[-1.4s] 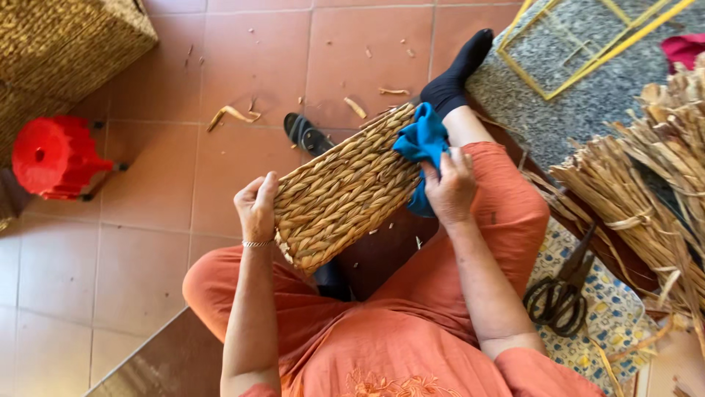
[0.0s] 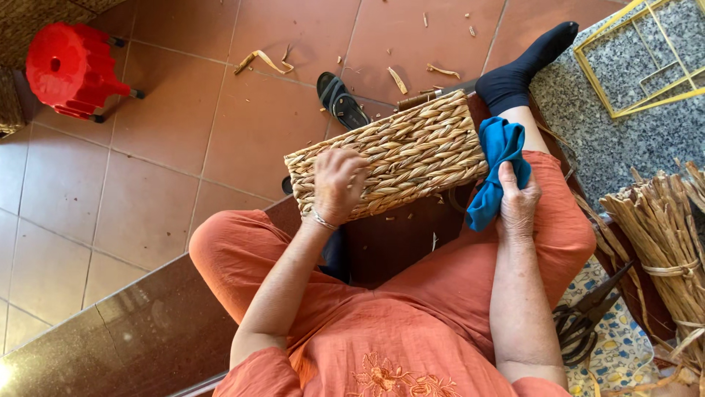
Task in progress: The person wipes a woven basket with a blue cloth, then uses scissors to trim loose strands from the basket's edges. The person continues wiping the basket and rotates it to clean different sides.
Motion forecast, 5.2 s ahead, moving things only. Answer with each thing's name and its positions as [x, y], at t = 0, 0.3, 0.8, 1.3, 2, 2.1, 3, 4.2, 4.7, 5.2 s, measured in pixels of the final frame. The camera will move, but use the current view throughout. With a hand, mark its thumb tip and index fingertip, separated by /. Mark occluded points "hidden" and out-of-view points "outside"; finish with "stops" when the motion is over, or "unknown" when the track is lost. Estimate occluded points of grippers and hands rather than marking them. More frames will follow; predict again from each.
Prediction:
woven rectangular basket: [386, 158] [389, 159] [387, 160] [386, 158] [383, 173] [377, 176] [402, 198] [396, 216] stops
blue cloth: [497, 168] [497, 170] [495, 170] [491, 170] [650, 242] [690, 272] [674, 336] stops
dark metal scissors with large loop handles: [578, 320] [578, 320] [578, 320] [578, 320] [578, 320] [578, 320] [557, 317] [445, 265] [442, 267] [438, 262]
left hand: [364, 169]/[364, 161] [393, 177]/[391, 169] [387, 168]/[384, 169] [389, 168]/[389, 165] [380, 173]/[380, 135] [372, 163]/[363, 120] [385, 182]/[378, 175] [389, 207]/[403, 197] stops
right hand: [506, 165]/[503, 164] [506, 164]/[503, 162] [503, 164]/[501, 160] [501, 166]/[500, 162] [644, 241]/[651, 241] [677, 266]/[690, 277] [542, 334]/[563, 336] [444, 281]/[437, 251] [448, 275]/[435, 251] [439, 277]/[432, 249]

